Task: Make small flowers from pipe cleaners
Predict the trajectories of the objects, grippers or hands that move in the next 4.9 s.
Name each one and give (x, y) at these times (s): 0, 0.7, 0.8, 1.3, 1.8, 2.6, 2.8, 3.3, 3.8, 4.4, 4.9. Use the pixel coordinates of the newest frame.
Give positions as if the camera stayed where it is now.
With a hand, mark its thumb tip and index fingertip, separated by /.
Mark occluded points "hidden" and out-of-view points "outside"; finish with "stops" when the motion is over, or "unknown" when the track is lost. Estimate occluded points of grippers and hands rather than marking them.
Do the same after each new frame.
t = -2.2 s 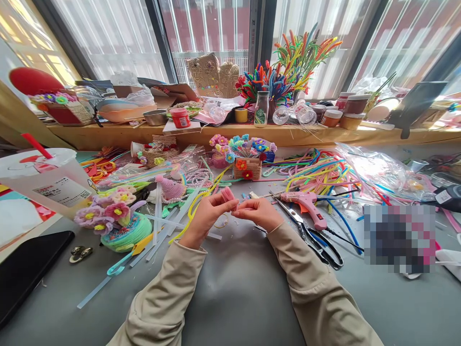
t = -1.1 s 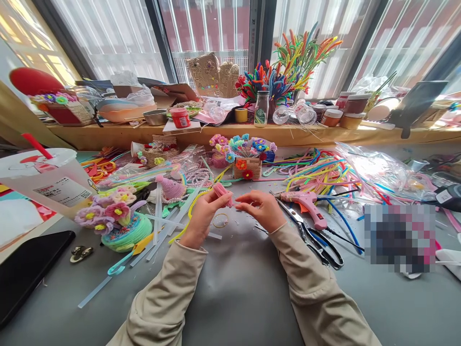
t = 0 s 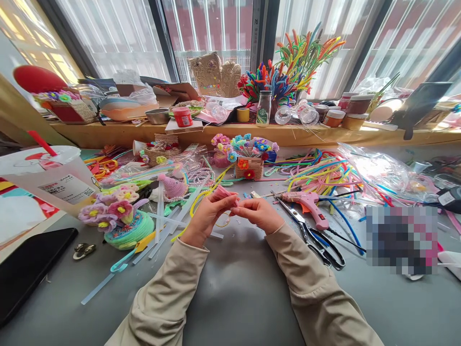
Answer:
pink pipe cleaner: (226, 195) (230, 195) (232, 198) (226, 196) (225, 193) (222, 190) (237, 198) (245, 194) (252, 193) (253, 191) (254, 190)
left hand: (235, 198)/(236, 197) (238, 201)/(240, 201) (242, 209)/(242, 202) (238, 204)/(235, 208) (236, 198)/(232, 201) (234, 196)/(233, 191) (246, 207)/(247, 204) (244, 205)/(245, 206) (244, 206)/(246, 209) (244, 199)/(243, 209) (243, 195)/(242, 206)
right hand: (233, 210)/(230, 216) (237, 209)/(231, 220) (243, 209)/(238, 222) (241, 209)/(234, 223) (233, 206)/(232, 214) (242, 197)/(238, 208) (243, 195)/(242, 199) (245, 193)/(246, 200) (243, 194)/(244, 201) (245, 192)/(244, 200) (247, 190)/(244, 197)

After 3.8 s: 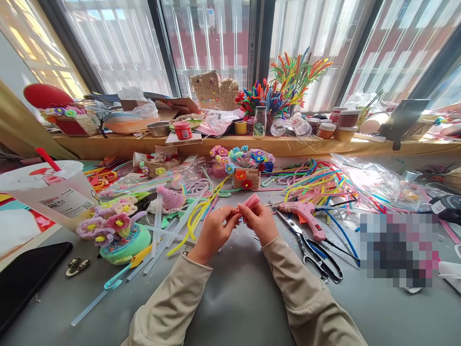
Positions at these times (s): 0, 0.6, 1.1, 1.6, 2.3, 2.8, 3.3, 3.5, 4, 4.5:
pink pipe cleaner: (249, 204) (250, 202) (251, 200) (252, 198) (247, 202) (230, 206) (247, 203) (248, 207) (244, 204) (244, 206)
left hand: (242, 217)/(243, 220) (241, 210)/(240, 220) (240, 206)/(239, 217) (243, 204)/(240, 216) (239, 207)/(240, 213) (229, 200)/(236, 200) (248, 213)/(250, 224) (246, 213)/(250, 209) (237, 207)/(240, 200) (239, 209)/(243, 204)
right hand: (240, 205)/(241, 212) (242, 203)/(242, 211) (244, 201)/(241, 208) (245, 199)/(240, 203) (255, 195)/(255, 201) (238, 209)/(235, 211) (246, 203)/(244, 206) (254, 199)/(250, 201) (255, 197)/(256, 199) (257, 196)/(255, 199)

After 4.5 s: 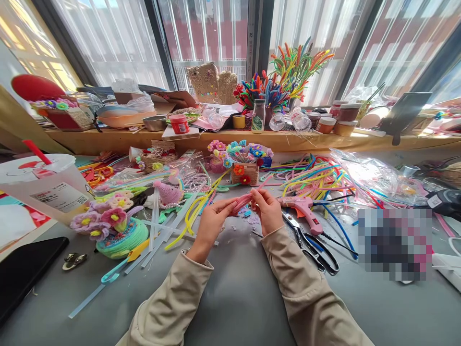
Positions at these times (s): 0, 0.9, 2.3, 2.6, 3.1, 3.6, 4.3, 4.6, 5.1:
pink pipe cleaner: (242, 201) (245, 205) (195, 178) (198, 180) (202, 181) (203, 181) (208, 184) (208, 185) (212, 186)
large black-handled scissors: (304, 237) (304, 237) (303, 237) (308, 236) (320, 256) (331, 262) (316, 256) stops
left hand: (236, 204)/(241, 199) (244, 211)/(247, 211) (194, 189)/(195, 188) (195, 189)/(196, 190) (197, 191)/(200, 190) (197, 190)/(199, 191) (201, 192)/(203, 190) (202, 192)/(204, 193) (205, 193)/(205, 189)
right hand: (254, 192)/(253, 194) (245, 196)/(242, 205) (317, 260)/(314, 255) (313, 246)/(319, 258) (321, 259)/(329, 280) (332, 271)/(342, 292) (337, 253)/(327, 245) (334, 243)/(314, 222) (328, 235)/(311, 223)

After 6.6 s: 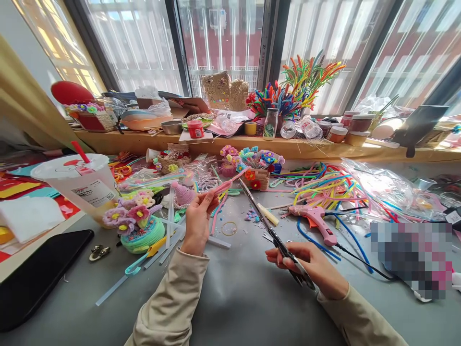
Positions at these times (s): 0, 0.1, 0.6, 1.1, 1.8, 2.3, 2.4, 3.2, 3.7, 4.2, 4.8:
pink pipe cleaner: (223, 186) (220, 186) (234, 190) (242, 193) (243, 198) (243, 194) (244, 194) (250, 200) stops
large black-handled scissors: (279, 244) (272, 248) (265, 251) (261, 243) (260, 250) (258, 248) (257, 250) (262, 249) (261, 251) (264, 246) (264, 251)
left hand: (213, 193)/(210, 194) (212, 193)/(209, 194) (222, 195)/(219, 198) (231, 199)/(228, 201) (230, 201)/(232, 210) (234, 200)/(235, 214) (234, 201)/(236, 214) (236, 204)/(237, 217) stops
right hand: (281, 259)/(269, 256) (275, 268)/(266, 267) (264, 268)/(255, 265) (265, 258)/(255, 263) (256, 268)/(251, 269) (253, 267)/(251, 259) (250, 273)/(255, 265) (258, 275)/(266, 272) (255, 278)/(267, 272) (261, 269)/(268, 270) (257, 278)/(270, 270)

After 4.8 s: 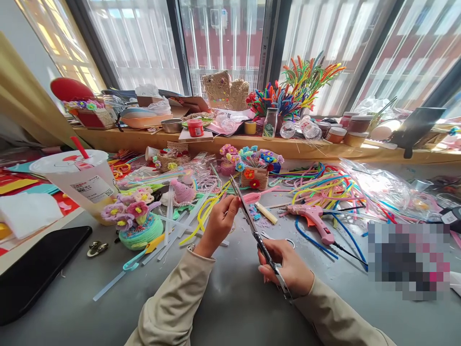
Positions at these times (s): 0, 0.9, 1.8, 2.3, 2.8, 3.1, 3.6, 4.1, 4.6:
pink pipe cleaner: (251, 198) (247, 196) (248, 195) (249, 194) (250, 195) (249, 195) (252, 198) (241, 207) (214, 190)
left hand: (238, 201)/(237, 214) (233, 200)/(233, 211) (234, 198)/(235, 209) (235, 199)/(236, 211) (237, 201)/(238, 211) (235, 201)/(236, 211) (241, 205)/(242, 213) (240, 205)/(243, 214) (213, 190)/(215, 202)
right hand: (255, 274)/(269, 267) (251, 270)/(263, 268) (250, 270)/(265, 267) (256, 265)/(266, 267) (263, 264)/(270, 265) (258, 268)/(266, 266) (268, 267)/(266, 266) (254, 262)/(266, 266) (272, 265)/(284, 266)

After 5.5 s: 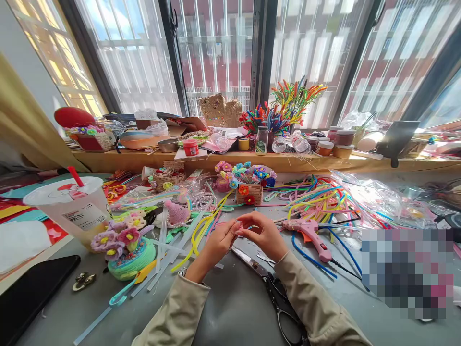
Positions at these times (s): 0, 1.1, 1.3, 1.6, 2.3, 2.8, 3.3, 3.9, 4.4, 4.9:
pink pipe cleaner: (237, 227) (230, 223) (231, 222) (226, 216) (235, 207) (215, 206) (215, 225) (221, 223) (226, 220) (220, 220)
small cream-colored tube: hidden hidden (258, 228) (259, 229) (248, 217) (224, 216) hidden hidden hidden hidden
thin tan rubber band: hidden hidden hidden hidden hidden hidden hidden hidden (240, 243) (251, 235)
left hand: (240, 226)/(237, 239) (224, 225)/(225, 225) (221, 227)/(225, 225) (222, 223)/(227, 220) (245, 219)/(243, 220) (229, 212)/(225, 215) (226, 231)/(221, 231) (219, 226)/(215, 233) (241, 236)/(238, 246) (236, 231)/(236, 238)
right hand: (239, 232)/(238, 222) (255, 228)/(249, 224) (261, 225)/(257, 222) (266, 233)/(265, 232) (252, 226)/(246, 224) (248, 234)/(246, 227) (252, 240)/(251, 241) (258, 271)/(261, 269) (244, 239)/(247, 241) (255, 228)/(256, 231)

